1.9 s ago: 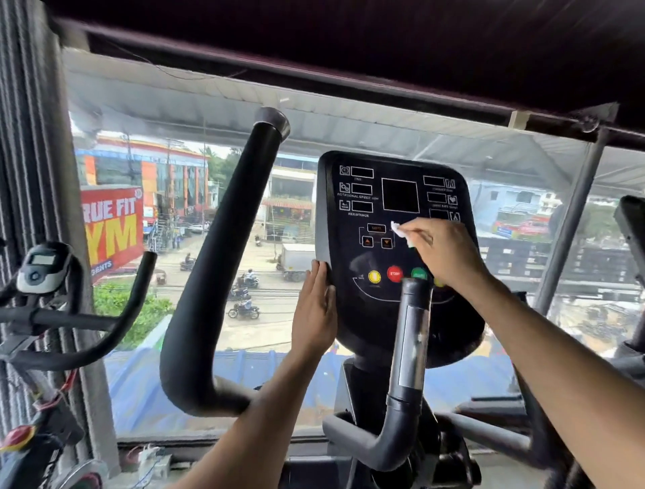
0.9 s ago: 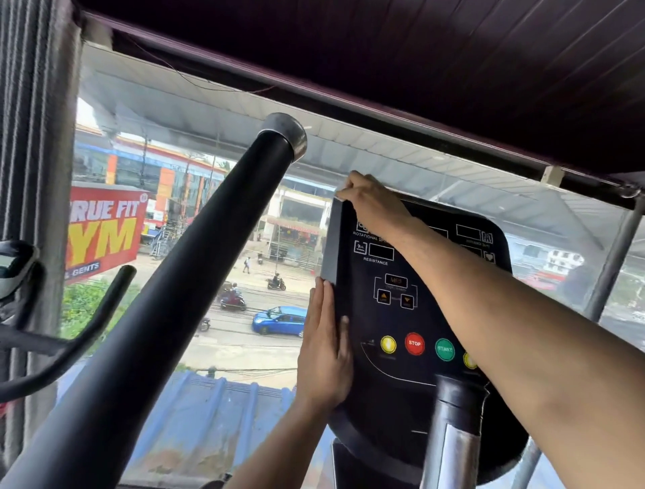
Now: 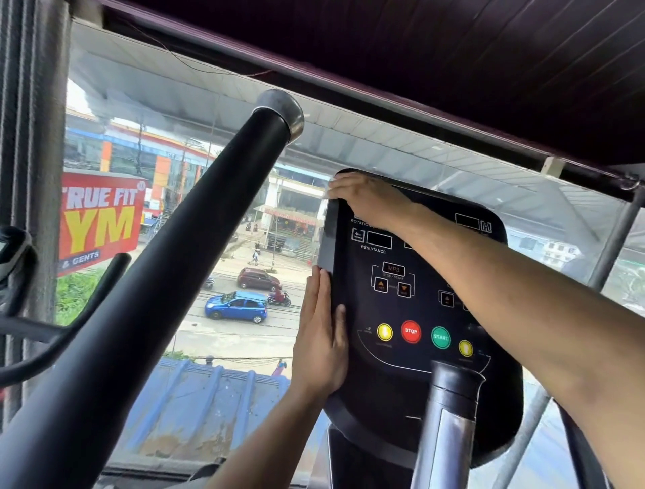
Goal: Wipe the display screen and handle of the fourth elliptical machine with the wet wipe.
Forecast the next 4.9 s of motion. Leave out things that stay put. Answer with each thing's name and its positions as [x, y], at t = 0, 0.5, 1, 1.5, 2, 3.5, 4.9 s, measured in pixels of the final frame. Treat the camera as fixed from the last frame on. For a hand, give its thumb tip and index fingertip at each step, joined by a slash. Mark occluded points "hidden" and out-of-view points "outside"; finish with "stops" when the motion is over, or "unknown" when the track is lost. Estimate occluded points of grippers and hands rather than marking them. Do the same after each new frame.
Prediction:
white wet wipe: [331, 187] [324, 241] [325, 241] [326, 241] [327, 254] [328, 257] [326, 343]
left hand: [338, 304]/[323, 269] [341, 325]/[323, 287] [376, 324]/[416, 228] [252, 264]/[271, 162] [254, 257]/[274, 160] [225, 267]/[264, 176] [226, 261]/[263, 179]
right hand: [356, 198]/[328, 195] [348, 243]/[325, 243] [353, 255]/[342, 248] [349, 261]/[323, 240] [283, 301]/[323, 258] [294, 319]/[325, 265] [302, 420]/[323, 347]

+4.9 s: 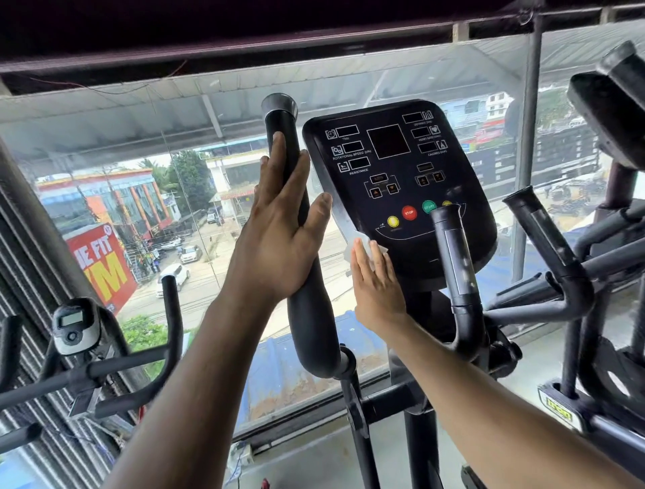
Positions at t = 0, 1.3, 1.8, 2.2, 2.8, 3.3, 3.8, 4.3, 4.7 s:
white wet wipe: [360, 246] [384, 255] [421, 285] [417, 280] [358, 288] [455, 372] [509, 306] [464, 277] [471, 319]
left hand: [326, 193]/[304, 153] [312, 193]/[298, 152] [311, 192]/[299, 150] [311, 193]/[301, 150] [318, 199]/[302, 154] [406, 342]/[412, 300] [393, 291]/[391, 267] [409, 253]/[400, 224] [428, 255]/[406, 227]
right hand: [368, 297]/[359, 248] [393, 281]/[382, 259] [424, 292]/[424, 285] [418, 288]/[420, 282] [365, 293]/[361, 289] [464, 389]/[465, 379] [505, 314]/[506, 307] [463, 280]/[465, 280] [470, 320]/[469, 315]

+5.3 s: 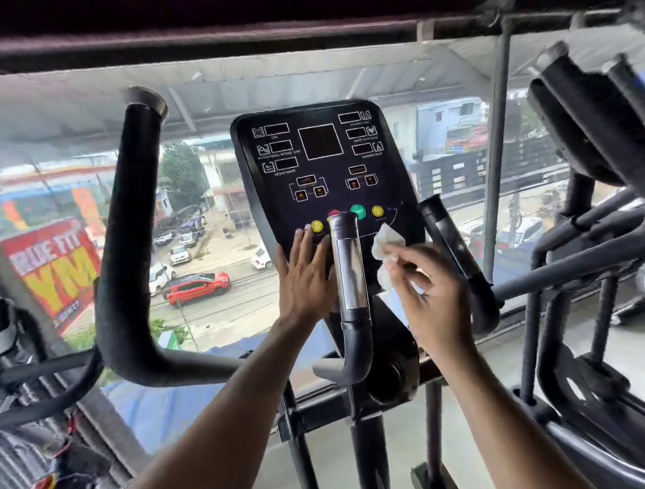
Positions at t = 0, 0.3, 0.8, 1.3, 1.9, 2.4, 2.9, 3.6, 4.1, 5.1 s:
white wet wipe: [387, 247] [337, 228] [364, 227] [337, 223] [343, 215] [344, 214] [331, 233] [339, 217] [337, 215] [374, 266]
left hand: [333, 262]/[325, 233] [335, 246]/[321, 218] [334, 250]/[326, 228] [310, 247]/[293, 219] [308, 248]/[302, 226] [359, 302]/[331, 262] [372, 318]/[337, 275] [365, 320]/[337, 279] [364, 324]/[337, 284] [364, 335]/[338, 294]
right hand: [387, 257]/[381, 244] [351, 235]/[344, 221] [361, 230]/[360, 228] [354, 227]/[347, 221] [355, 215]/[352, 207] [356, 215]/[352, 215] [340, 225]/[337, 227] [352, 218]/[342, 214] [336, 202]/[341, 219] [366, 255]/[349, 254]

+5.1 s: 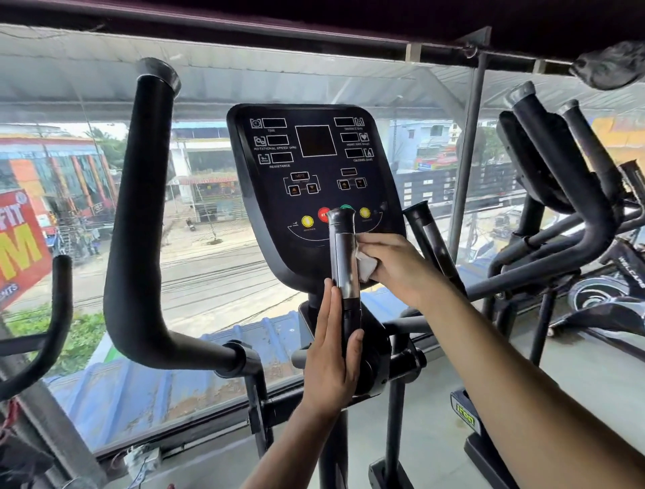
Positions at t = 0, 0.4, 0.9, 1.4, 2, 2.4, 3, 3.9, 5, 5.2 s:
white wet wipe: [365, 262] [362, 261] [359, 254] [360, 280] [356, 266] [329, 231] [339, 277] [333, 240] [324, 288] [324, 242]
left hand: [355, 324]/[332, 285] [355, 327]/[333, 287] [354, 325]/[333, 285] [354, 328]/[334, 287] [351, 339]/[329, 299] [347, 342]/[330, 301] [346, 346]/[332, 306] [347, 352]/[332, 310] [296, 245]/[282, 226] [296, 245]/[283, 225]
right hand: [358, 251]/[342, 249] [360, 259]/[351, 248] [364, 276]/[359, 250] [363, 295]/[361, 275] [363, 276]/[356, 265] [345, 225]/[327, 227] [359, 274]/[340, 268] [350, 240]/[339, 239] [336, 280]/[340, 290] [337, 237]/[334, 245]

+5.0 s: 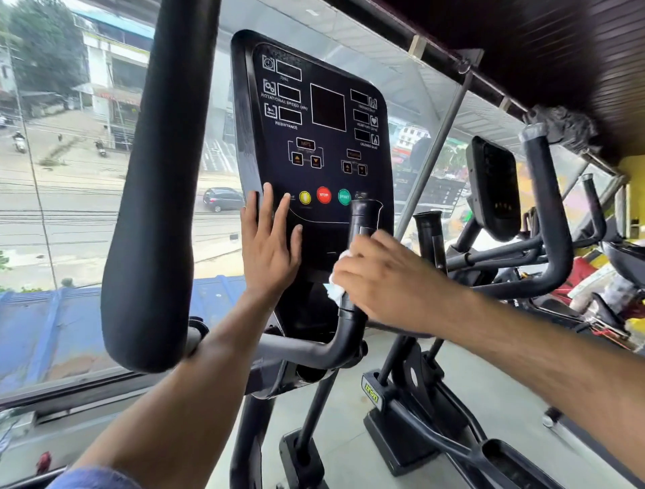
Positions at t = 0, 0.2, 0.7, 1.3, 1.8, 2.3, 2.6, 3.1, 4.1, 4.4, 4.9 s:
white wet wipe: [337, 283] [344, 233] [384, 249] [345, 221] [335, 283] [337, 281] [378, 238] [377, 322] [352, 337] [324, 354] [276, 334]
left hand: [293, 223]/[281, 197] [293, 223]/[282, 197] [282, 226]/[281, 197] [274, 230]/[285, 201] [274, 232]/[286, 204] [276, 234]/[288, 207] [280, 231]/[288, 209] [330, 241]/[320, 210] [355, 284]/[366, 259] [355, 284]/[366, 260] [364, 285]/[366, 261]
right hand: [354, 278]/[351, 288] [363, 231]/[353, 238] [372, 254]/[370, 243] [373, 234]/[345, 217] [350, 276]/[331, 268] [353, 278]/[330, 272] [366, 250]/[361, 237] [387, 330]/[386, 324] [356, 357]/[356, 334] [320, 363]/[323, 348] [268, 363]/[270, 333]

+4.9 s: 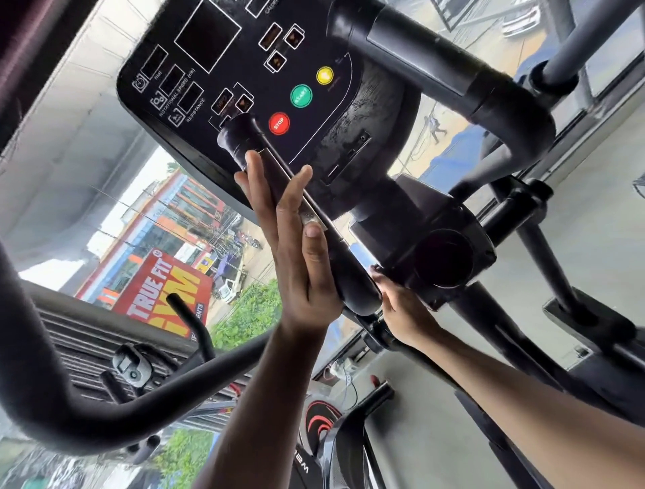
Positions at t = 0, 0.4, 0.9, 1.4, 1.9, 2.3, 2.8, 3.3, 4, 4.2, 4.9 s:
white wet wipe: [376, 270] [376, 276] [375, 291] [353, 276] [359, 283] [379, 283] [383, 281] [392, 277] [326, 273] [336, 310] [317, 361]
left hand: [310, 219]/[312, 178] [310, 219]/[313, 177] [309, 220]/[313, 180] [306, 221]/[312, 178] [306, 221]/[313, 179] [301, 219]/[307, 173] [311, 221]/[319, 180] [283, 227]/[263, 189] [295, 188]/[279, 169] [282, 187]/[263, 170] [274, 189]/[262, 174]
right hand: [387, 299]/[370, 272] [390, 306]/[367, 277] [386, 302]/[374, 271] [369, 276]/[356, 249] [380, 287]/[368, 285] [382, 293]/[371, 278] [384, 292]/[373, 288] [439, 299]/[385, 262] [359, 315]/[325, 296] [337, 286]/[315, 280] [320, 343]/[326, 342]

